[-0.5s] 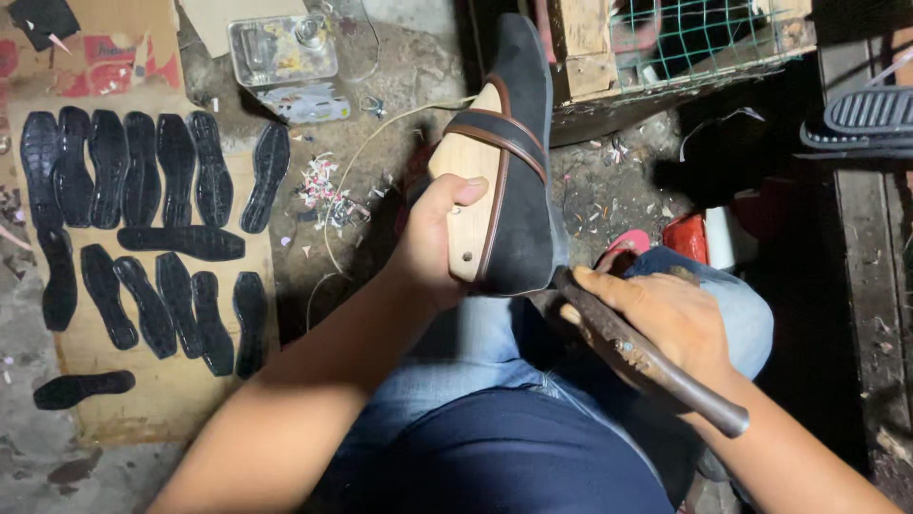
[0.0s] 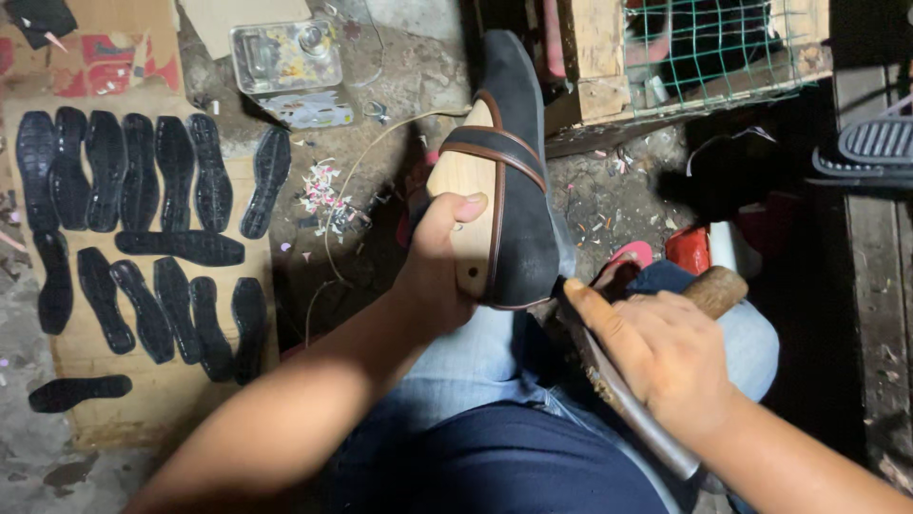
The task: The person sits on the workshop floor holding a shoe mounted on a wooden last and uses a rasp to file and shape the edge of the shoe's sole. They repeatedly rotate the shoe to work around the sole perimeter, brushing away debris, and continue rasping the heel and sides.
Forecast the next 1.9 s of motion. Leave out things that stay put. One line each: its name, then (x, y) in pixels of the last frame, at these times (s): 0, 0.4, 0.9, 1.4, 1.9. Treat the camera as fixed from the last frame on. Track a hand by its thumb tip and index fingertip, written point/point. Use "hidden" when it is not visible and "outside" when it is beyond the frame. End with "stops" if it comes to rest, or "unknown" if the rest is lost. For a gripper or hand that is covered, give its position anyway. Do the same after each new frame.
black strapped shoe on wooden last: (505, 181) (500, 185) (508, 193) (522, 200) (523, 204)
metal hammer-like tool with wooden handle: (621, 383) (625, 382) (645, 369) (661, 337) (656, 328)
left hand: (473, 204)/(517, 184) (470, 208)/(512, 190) (480, 231)/(517, 207) (488, 260)/(523, 211) (485, 257)/(508, 234)
right hand: (601, 337)/(581, 283) (601, 345)/(582, 297) (570, 342)/(576, 301) (582, 330)/(584, 295) (576, 331)/(575, 296)

